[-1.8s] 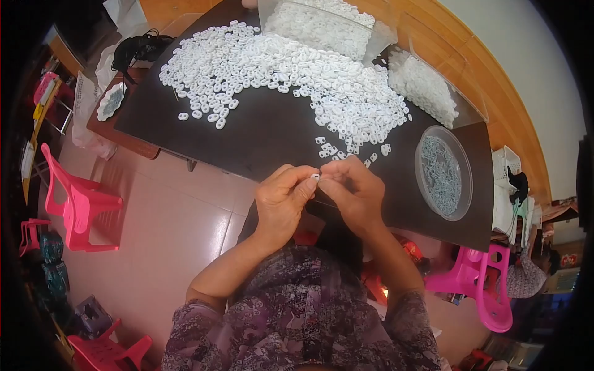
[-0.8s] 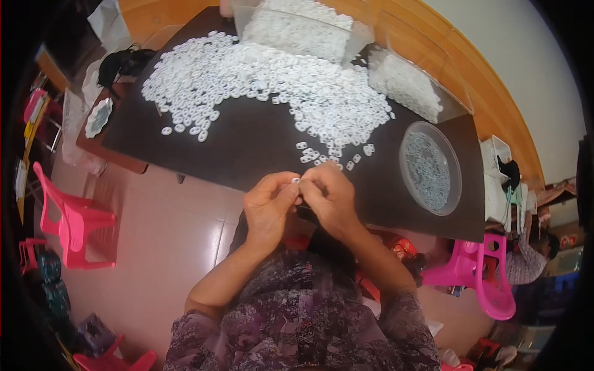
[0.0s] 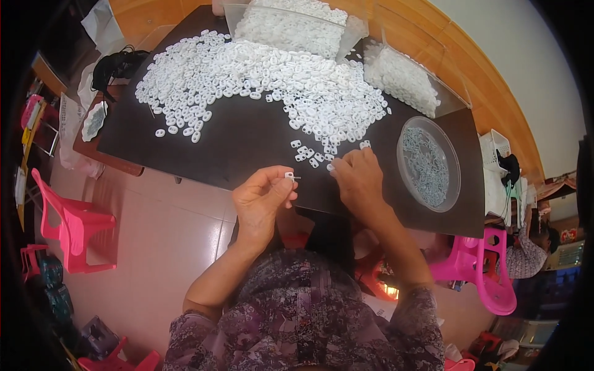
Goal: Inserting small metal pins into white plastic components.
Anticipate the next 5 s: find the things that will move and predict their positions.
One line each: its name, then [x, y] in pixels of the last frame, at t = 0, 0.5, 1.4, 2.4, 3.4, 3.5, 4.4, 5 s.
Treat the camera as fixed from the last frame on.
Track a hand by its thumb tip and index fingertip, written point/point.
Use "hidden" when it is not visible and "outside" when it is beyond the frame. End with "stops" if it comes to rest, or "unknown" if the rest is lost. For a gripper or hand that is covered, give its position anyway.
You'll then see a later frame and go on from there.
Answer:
white plastic insert: [290, 175] [294, 171] [291, 176] [287, 177] [291, 182] [292, 182] [302, 185] [301, 186]
white oval two-hole shell: [330, 167] [307, 174] [303, 178] [301, 174] [295, 176] [296, 176] [299, 179] [300, 180]
right hand: [337, 171]/[338, 168] [317, 178]/[316, 175] [307, 181]/[304, 172] [310, 176]/[303, 165] [308, 177]/[304, 171] [308, 178]/[305, 170] [303, 191]/[306, 172] [301, 189]/[307, 173]

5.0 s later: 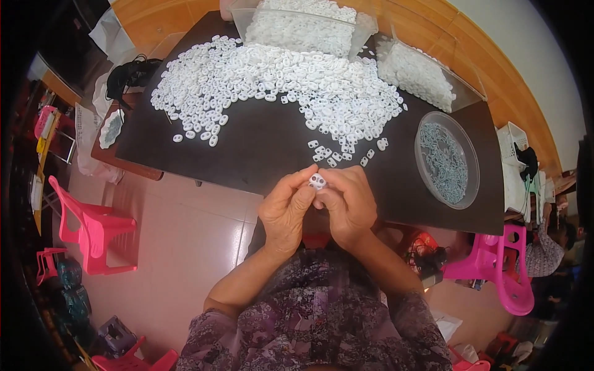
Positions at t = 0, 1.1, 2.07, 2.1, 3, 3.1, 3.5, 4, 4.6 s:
white oval two-hole shell: [317, 180] [312, 190] [318, 190] [318, 190] [320, 182] [331, 165] [455, 56] hidden hidden
left hand: [309, 185]/[311, 169] [302, 191]/[307, 184] [313, 195]/[314, 177] [312, 195]/[314, 177] [308, 180]/[314, 169] [304, 166]/[310, 154] [311, 140]/[310, 133] [308, 143]/[308, 140] [332, 166]/[325, 165]
right hand: [319, 189]/[324, 173] [306, 196]/[317, 182] [315, 195]/[326, 181] [314, 195]/[325, 181] [324, 183]/[328, 174] [345, 164]/[348, 157] [457, 56]/[459, 52] [445, 128]/[446, 125] [417, 153]/[419, 154]

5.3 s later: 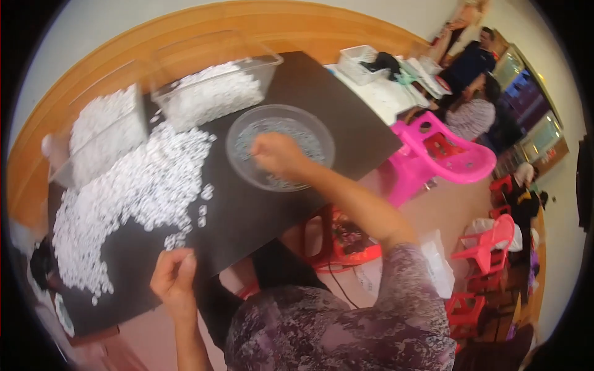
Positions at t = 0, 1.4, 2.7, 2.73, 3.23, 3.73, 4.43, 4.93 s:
white plastic insert: hidden [172, 231] [165, 250] [166, 251] [165, 257] [166, 263] [166, 266] [160, 261]
left hand: [189, 257]/[189, 256] [173, 232]/[170, 231] [163, 250]/[166, 247] [163, 251]/[166, 248] [163, 257]/[167, 256] [166, 266]/[166, 261] [166, 269]/[167, 263] [162, 262]/[163, 258]
right hand: [257, 157]/[258, 154] [180, 235]/[178, 227] [176, 246]/[168, 230] [176, 247]/[168, 231] [176, 252]/[169, 238] [177, 257]/[171, 247] [177, 259]/[170, 251] [179, 241]/[175, 238]

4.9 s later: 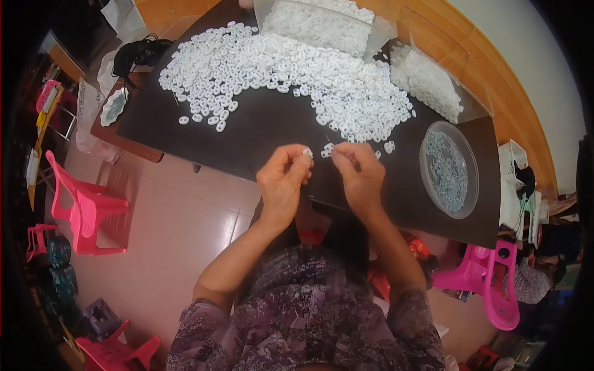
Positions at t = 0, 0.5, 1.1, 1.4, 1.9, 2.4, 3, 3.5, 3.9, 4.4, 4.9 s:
white plastic insert: [307, 153] [304, 145] [301, 135] [282, 152] [284, 163] [310, 174] [308, 177] [309, 179] [308, 174] stops
left hand: [310, 156]/[312, 154] [330, 160]/[331, 149] [298, 137]/[300, 135] [279, 153]/[281, 151] [281, 163]/[283, 161] [307, 174]/[310, 174] [306, 177]/[309, 177] [309, 180]/[311, 181] [307, 177]/[310, 170] [307, 178]/[307, 170] [303, 176]/[303, 169]
right hand: [338, 156]/[339, 150] [353, 162]/[353, 158] [322, 177]/[322, 172] [318, 178]/[318, 174] [313, 176]/[314, 174] [324, 176]/[325, 169] [320, 181]/[322, 171] [319, 182]/[320, 174] [319, 179]/[317, 172] [319, 177]/[319, 176] [318, 175]/[315, 173]

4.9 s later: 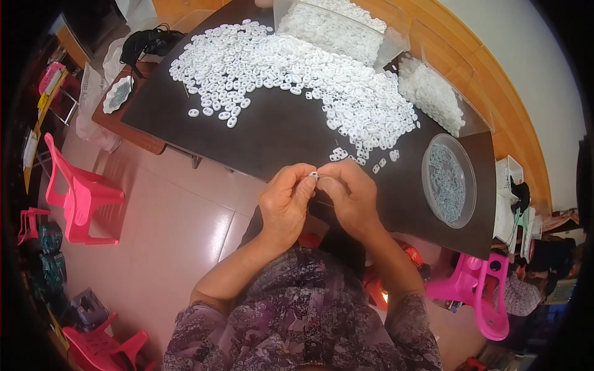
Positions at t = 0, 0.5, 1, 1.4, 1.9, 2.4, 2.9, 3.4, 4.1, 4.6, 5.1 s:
white plastic insert: [314, 174] [318, 176] [315, 171] [318, 174] [312, 180] [310, 174] [315, 177] [321, 175] [330, 172] [322, 173] hidden
small metal spring pin: [323, 177] [322, 174] [322, 172] [320, 173] [319, 173] [317, 174] [322, 174] [329, 173] [338, 171] [329, 170] hidden
white oval two-hole shell: [394, 155] [394, 155] [394, 155] [394, 155] [394, 155] [393, 155] [392, 155] [392, 159] [347, 167] [335, 165] [333, 165]
right hand: [327, 178]/[324, 176] [325, 180]/[327, 180] [331, 176]/[328, 171] [327, 177]/[327, 176] [319, 182]/[318, 183] [385, 160]/[386, 154] [393, 158]/[396, 158] [391, 162]/[393, 163] [355, 165]/[348, 158] [344, 167]/[339, 158] [343, 167]/[339, 158]

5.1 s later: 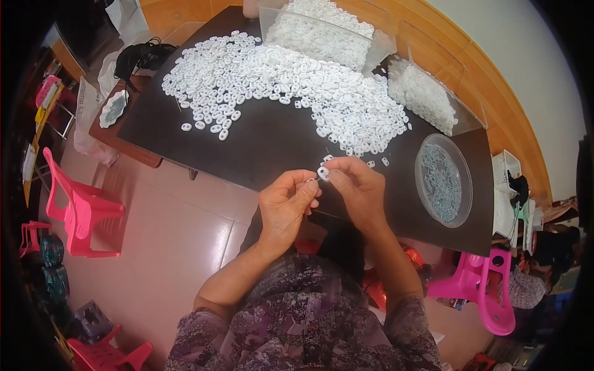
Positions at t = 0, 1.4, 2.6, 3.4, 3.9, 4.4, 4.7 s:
white plastic insert: hidden [315, 181] [313, 188] [314, 196] [312, 195] [313, 195] [313, 190]
white oval two-hole shell: [323, 173] [315, 173] [313, 180] stops
right hand: [334, 174]/[329, 166] [318, 187]/[320, 169] [317, 193]/[317, 173] [323, 188]/[318, 179] [322, 189]/[317, 179] [322, 187]/[318, 179] [317, 193]/[316, 179]

